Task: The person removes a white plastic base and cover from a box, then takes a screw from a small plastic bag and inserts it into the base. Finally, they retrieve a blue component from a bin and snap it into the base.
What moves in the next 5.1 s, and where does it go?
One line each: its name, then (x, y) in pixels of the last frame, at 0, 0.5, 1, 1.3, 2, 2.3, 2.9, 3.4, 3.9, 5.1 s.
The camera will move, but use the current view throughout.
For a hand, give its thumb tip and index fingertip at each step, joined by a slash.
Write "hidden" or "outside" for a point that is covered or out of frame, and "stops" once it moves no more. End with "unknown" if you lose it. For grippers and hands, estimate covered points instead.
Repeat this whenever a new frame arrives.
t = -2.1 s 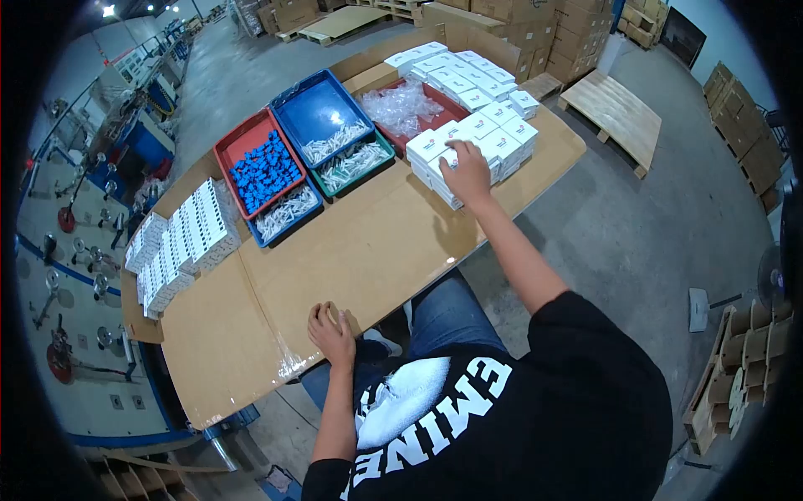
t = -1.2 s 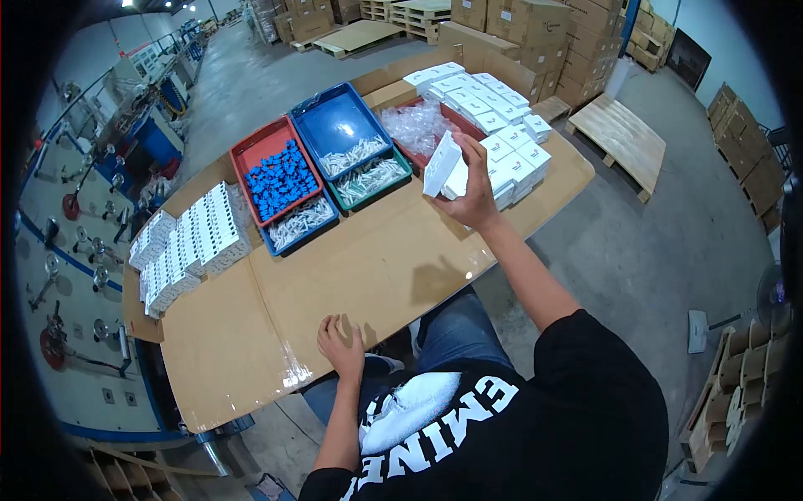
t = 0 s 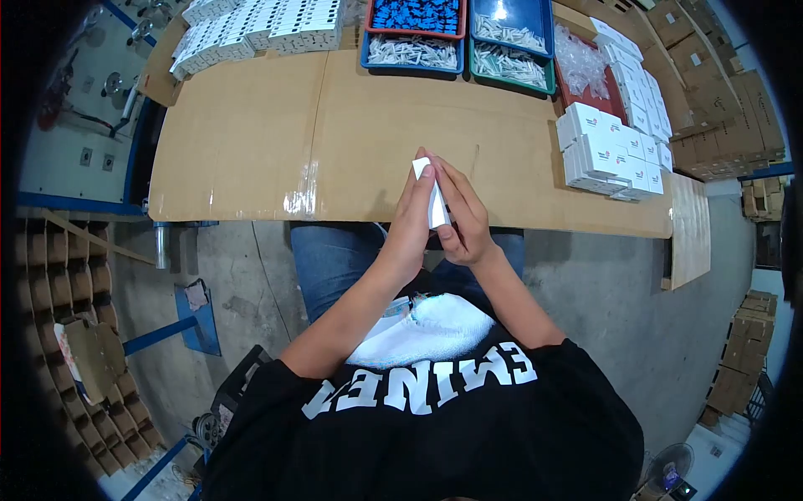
left hand: (421, 170)/(430, 163) (428, 174)/(436, 163) (421, 180)/(435, 172) (420, 180)/(434, 173) (420, 183)/(431, 173) (419, 178)/(423, 165) (416, 189)/(413, 159) (415, 198)/(411, 165) (419, 192)/(410, 156) (423, 218)/(397, 157)
right hand: (438, 230)/(437, 163) (452, 223)/(438, 168) (452, 223)/(431, 175) (450, 223)/(428, 178) (457, 225)/(429, 179) (460, 202)/(433, 169) (429, 212)/(429, 176) (432, 214)/(426, 178) (429, 198)/(428, 165) (437, 189)/(424, 173)

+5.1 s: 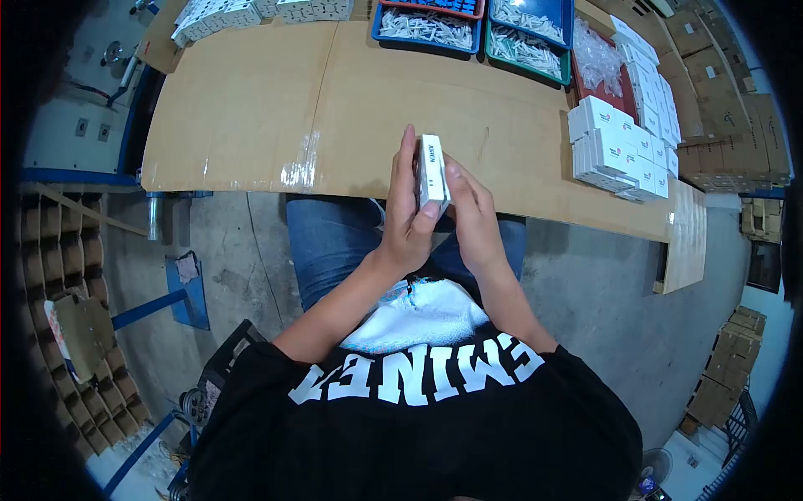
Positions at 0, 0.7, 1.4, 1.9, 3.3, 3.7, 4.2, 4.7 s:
small white cardboard box: (432, 174) (417, 188) (420, 204) (418, 236) (424, 191) (423, 189) (420, 189) (423, 182)
left hand: (435, 198)/(409, 131) (436, 230)/(406, 149) (434, 238)/(407, 162) (436, 265)/(410, 195) (400, 163)/(434, 167) (405, 163)/(435, 171) stops
right hand: (450, 168)/(435, 151) (418, 186)/(407, 169) (437, 199)/(410, 193) (437, 234)/(418, 190) (414, 224)/(426, 160) (428, 223)/(427, 158) (437, 208)/(425, 158) (454, 195)/(424, 153)

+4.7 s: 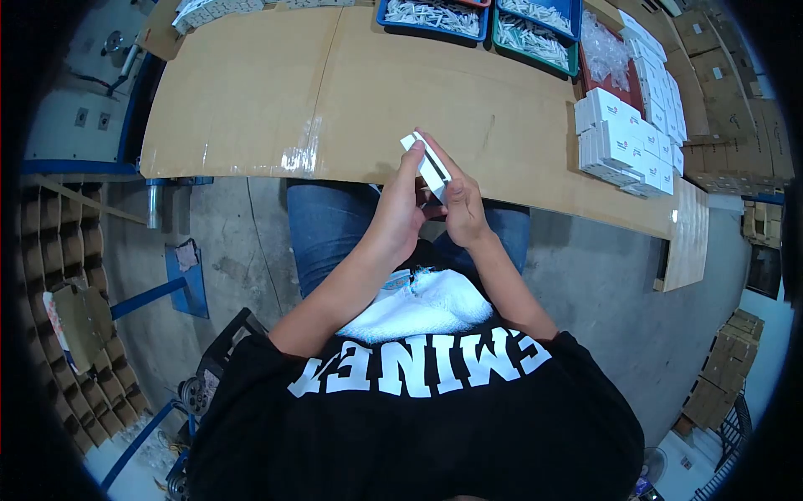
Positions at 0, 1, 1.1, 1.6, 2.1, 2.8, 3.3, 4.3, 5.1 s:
small white cardboard box: (428, 167) (443, 171) (440, 175) (399, 182) (395, 199) (421, 170) (425, 180) (415, 160) (406, 167)
left hand: (415, 148)/(436, 160) (456, 202)/(433, 126) (467, 212)/(430, 128) (430, 221)/(389, 136) (401, 237)/(384, 148) (383, 144)/(430, 144) (399, 155)/(434, 157) (391, 147)/(422, 152) (398, 161)/(424, 165)
right hand: (460, 179)/(430, 137) (465, 146)/(439, 144) (450, 149)/(431, 146) (402, 178)/(398, 153) (404, 198)/(391, 194) (410, 209)/(427, 141) (429, 211)/(430, 150) (425, 187)/(429, 147) (421, 187)/(421, 159)

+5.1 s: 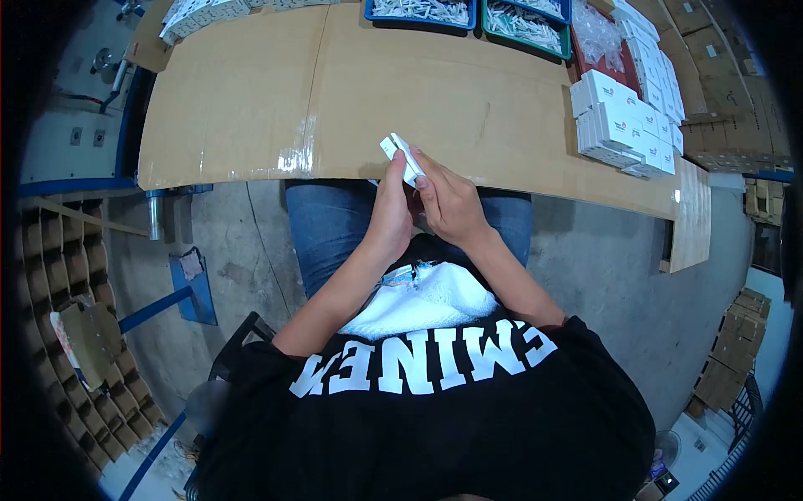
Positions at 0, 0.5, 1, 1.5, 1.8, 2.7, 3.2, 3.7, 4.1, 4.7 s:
small white cardboard box: (403, 160) (404, 161) (412, 164) (434, 158) (435, 161) (418, 171) (420, 169) (410, 149) (408, 151) (421, 159)
left hand: (394, 154)/(421, 157) (395, 154)/(418, 157) (384, 140)/(423, 156) (446, 194)/(406, 115) (408, 151)/(411, 129) (402, 155)/(430, 157) (388, 142)/(433, 151) (392, 141)/(412, 144) (391, 145)/(417, 150) (412, 157)/(433, 160)
right hand: (419, 180)/(418, 151) (421, 177)/(416, 154) (468, 142)/(454, 157) (464, 136)/(443, 141) (435, 159)/(433, 128) (418, 195)/(419, 143) (450, 163)/(423, 139) (418, 186)/(419, 139) (419, 187)/(422, 144) (418, 197)/(434, 134)

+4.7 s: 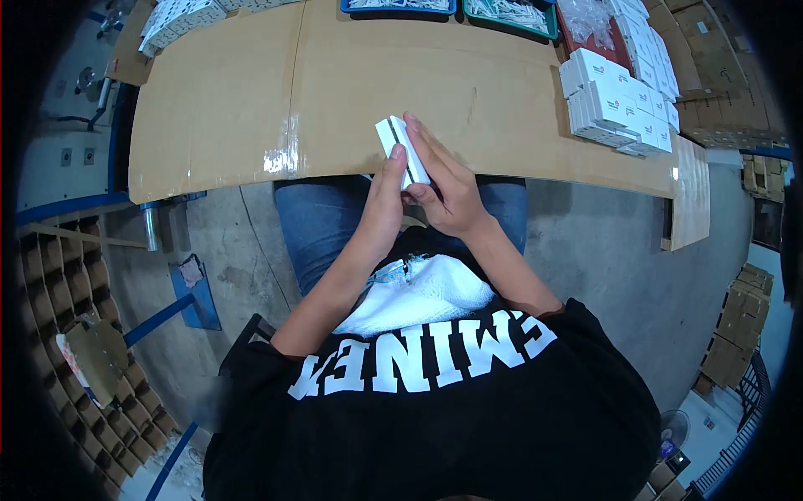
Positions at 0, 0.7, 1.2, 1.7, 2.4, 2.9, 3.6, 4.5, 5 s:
small white cardboard box: (403, 152) (408, 155) (389, 167) (388, 163) (393, 164) (393, 170) (422, 161) (409, 155) (382, 156)
left hand: (394, 150)/(418, 151) (426, 183)/(389, 112) (408, 198)/(375, 126) (407, 190)/(369, 123) (362, 142)/(404, 140) (365, 145)/(399, 144) (432, 192)/(402, 121) (428, 189)/(392, 120) (351, 136)/(394, 139)
right hand: (401, 192)/(413, 125) (424, 143)/(405, 132) (395, 154)/(371, 169) (406, 150)/(378, 169) (387, 204)/(389, 139) (394, 196)/(395, 142) (438, 131)/(414, 139) (447, 126)/(409, 158) (392, 186)/(390, 144)

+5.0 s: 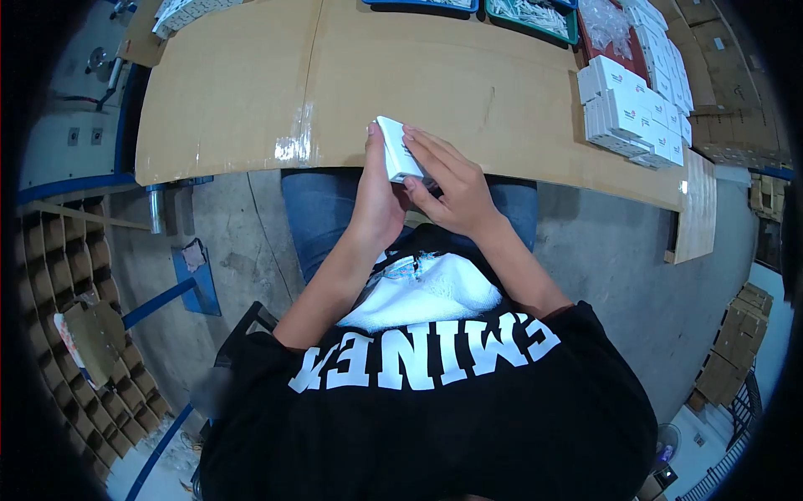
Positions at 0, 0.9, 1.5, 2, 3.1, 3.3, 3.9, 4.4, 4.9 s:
small white cardboard box: (399, 150) (395, 151) (394, 146) (398, 145) (400, 172) (411, 152) (402, 141) (393, 143) (397, 160)
left hand: (369, 128)/(412, 133) (375, 132)/(406, 137) (374, 127)/(407, 136) (382, 124)/(395, 124) (412, 194)/(392, 132) (430, 179)/(399, 115) (413, 176)/(378, 103) (400, 177)/(381, 112) (395, 183)/(380, 118)
right hand: (408, 181)/(409, 139) (411, 173)/(409, 138) (414, 160)/(405, 135) (445, 134)/(425, 128) (405, 158)/(392, 139) (422, 153)/(406, 121) (405, 161)/(410, 101) (389, 149)/(389, 123) (413, 153)/(394, 155)

